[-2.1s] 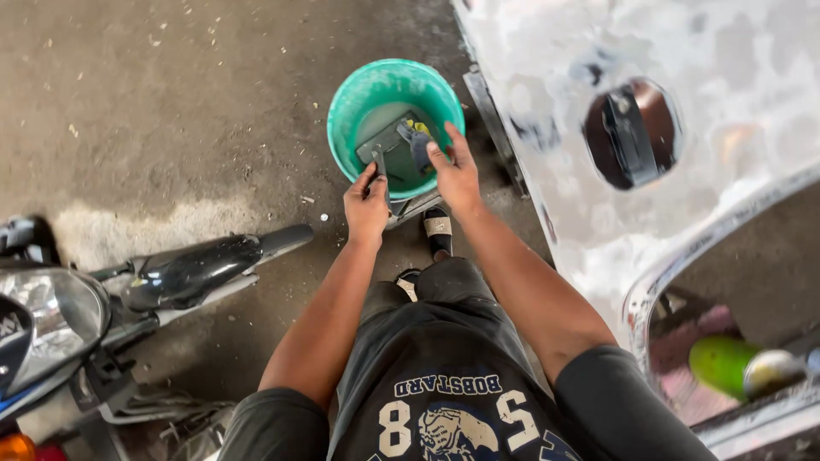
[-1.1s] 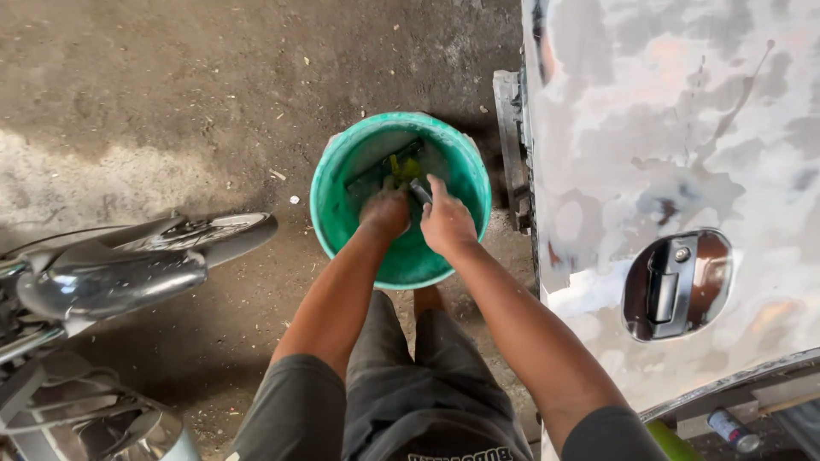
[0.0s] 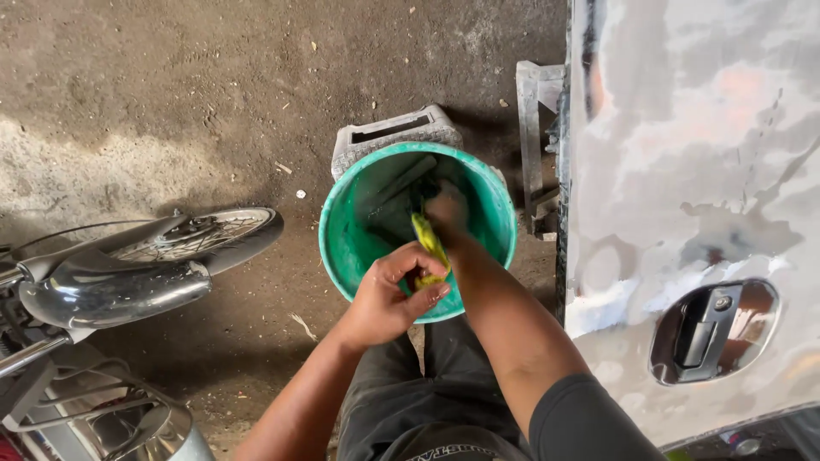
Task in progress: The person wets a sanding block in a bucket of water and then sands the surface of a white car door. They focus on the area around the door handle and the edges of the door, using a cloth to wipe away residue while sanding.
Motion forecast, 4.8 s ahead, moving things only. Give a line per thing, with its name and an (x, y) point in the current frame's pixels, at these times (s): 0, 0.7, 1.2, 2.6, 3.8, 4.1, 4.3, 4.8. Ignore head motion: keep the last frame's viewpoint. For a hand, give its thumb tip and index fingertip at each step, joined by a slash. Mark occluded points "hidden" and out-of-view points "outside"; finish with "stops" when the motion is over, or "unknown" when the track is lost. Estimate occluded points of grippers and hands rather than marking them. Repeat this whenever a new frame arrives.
gray and yellow cloth: (428, 243) (392, 169) hidden (452, 250) (709, 447) (711, 353) (715, 328) (754, 300)
left hand: (447, 289)/(440, 276) (393, 177)/(391, 167) (403, 217)/(406, 210) (446, 282)/(451, 255) (646, 457)/(713, 460) (694, 365)/(743, 357) (693, 373)/(738, 350) (724, 342)/(779, 319)
right hand: (428, 196)/(434, 187) (433, 208)/(431, 207) (428, 207)/(437, 189) (462, 210)/(458, 200) outside outside outside outside

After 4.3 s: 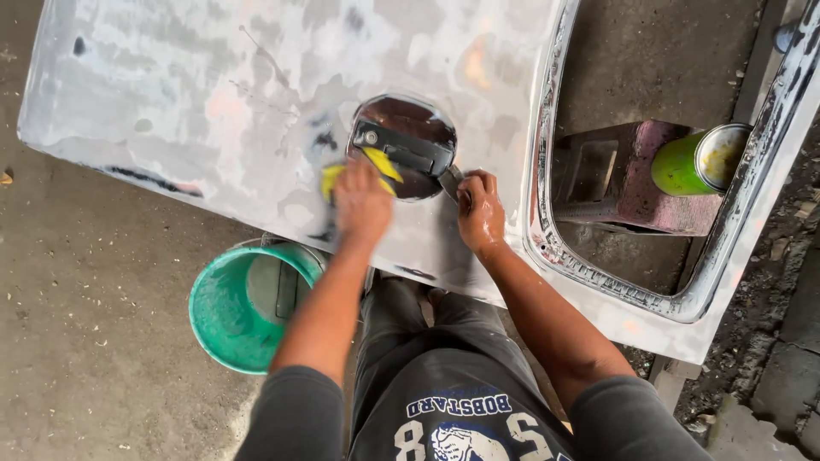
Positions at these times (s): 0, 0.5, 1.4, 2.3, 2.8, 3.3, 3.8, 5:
gray and yellow cloth: (360, 172) (333, 156) (340, 134) stops
small dark sanding block: (454, 183) (460, 186) (397, 190) (404, 194) (376, 174) (379, 176) (375, 173) (428, 193)
left hand: (383, 191)/(371, 164) (347, 181)/(339, 150) (347, 158)/(322, 132) (356, 168)/(347, 131) stops
right hand: (463, 193)/(464, 186) (467, 213)/(469, 186) (395, 217)/(396, 189) (404, 250)/(402, 201) (372, 207)/(379, 179) (373, 206)/(378, 180) (370, 204)/(373, 178) (421, 223)/(420, 197)

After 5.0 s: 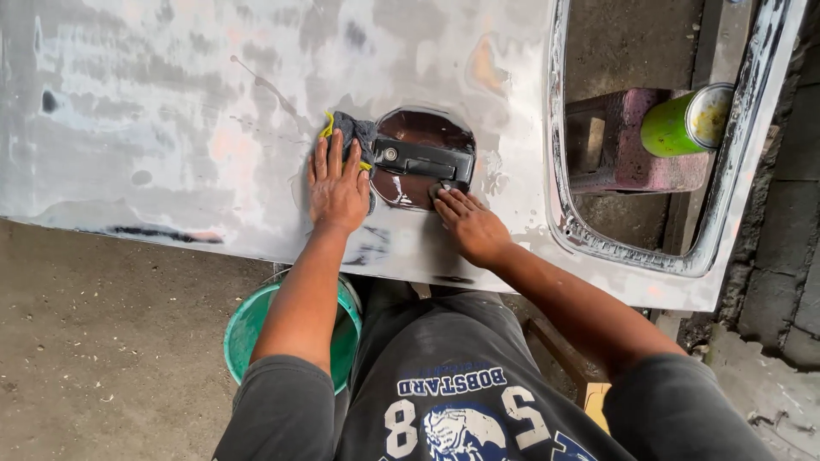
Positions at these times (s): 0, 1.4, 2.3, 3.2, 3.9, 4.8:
gray and yellow cloth: (350, 137) (347, 139) (347, 136) (379, 124) (313, 144) (348, 129)
small dark sanding block: (442, 191) (430, 194) (389, 186) (422, 193) stops
left hand: (365, 176)/(356, 142) (362, 176)/(353, 143) (365, 175)/(349, 138) (392, 154)/(381, 127) (345, 181)/(315, 153) (381, 173)/(355, 132)
right hand: (439, 223)/(434, 196) (427, 225)/(423, 198) (394, 224)/(387, 197) (439, 230)/(421, 202) (430, 229)/(423, 201) (440, 216)/(427, 196)

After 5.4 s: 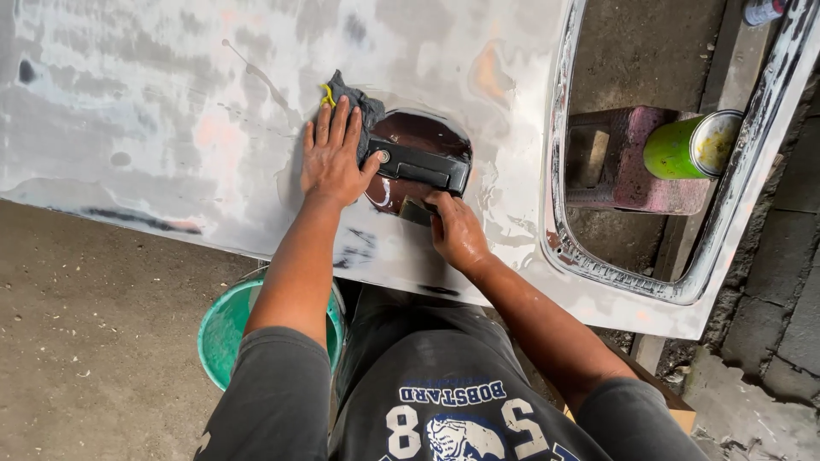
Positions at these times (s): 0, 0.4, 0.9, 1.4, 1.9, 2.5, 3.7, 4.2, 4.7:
gray and yellow cloth: (351, 106) (350, 106) (350, 101) (344, 89) stops
small dark sanding block: (416, 210) (412, 208) (421, 198) (437, 123) (415, 111) (438, 121) (410, 114) (392, 105) (411, 107)
left hand: (379, 154)/(355, 107) (378, 159)/(357, 109) (376, 153)/(353, 104) (377, 143)/(348, 96) stops
right hand: (438, 220)/(431, 200) (432, 218)/(421, 203) (429, 206)/(423, 201) (448, 132)/(445, 118) (428, 114)/(427, 109) (450, 118)/(445, 118) (413, 105)/(410, 89) (394, 107)/(384, 85) (411, 106)/(407, 80)

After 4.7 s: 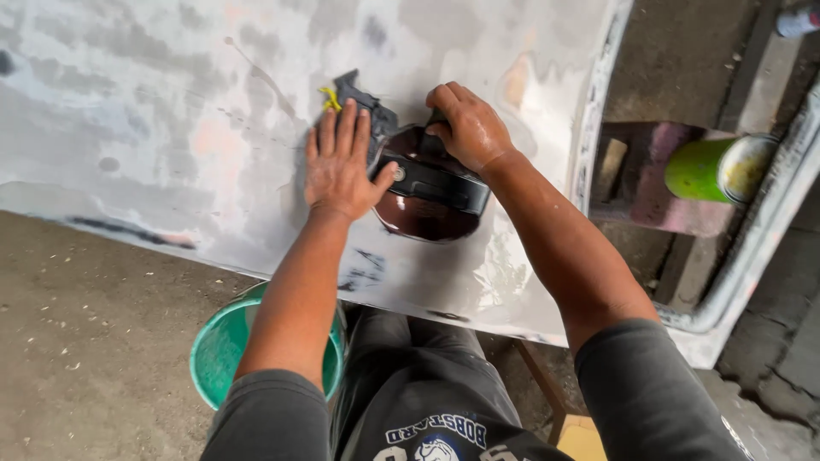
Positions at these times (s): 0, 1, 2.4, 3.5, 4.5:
small dark sanding block: (434, 133) (431, 135) (458, 157) (422, 144) (417, 142)
right hand: (435, 131)/(433, 105) (434, 137)/(440, 118) (458, 169)/(469, 156) (426, 158)/(438, 147) (423, 151)/(433, 140)

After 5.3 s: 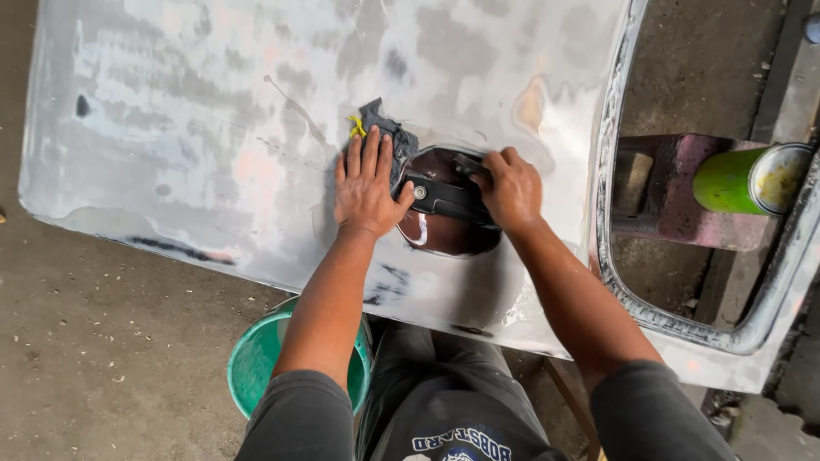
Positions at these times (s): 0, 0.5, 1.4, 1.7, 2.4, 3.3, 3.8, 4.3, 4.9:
small dark sanding block: (470, 165) (463, 159) (475, 169) (474, 165) (485, 164) (462, 159) (461, 158) (466, 160) (502, 186)
left hand: (407, 182)/(385, 132) (410, 184)/(383, 133) (419, 196)/(385, 135) stops
right hand: (477, 178)/(487, 170) (467, 169)/(478, 159) (479, 183)/(493, 175) (479, 176)/(491, 167) (490, 170)/(506, 165) (469, 163)/(476, 150) (460, 160)/(467, 148) (464, 162)/(471, 148) (510, 199)/(523, 191)

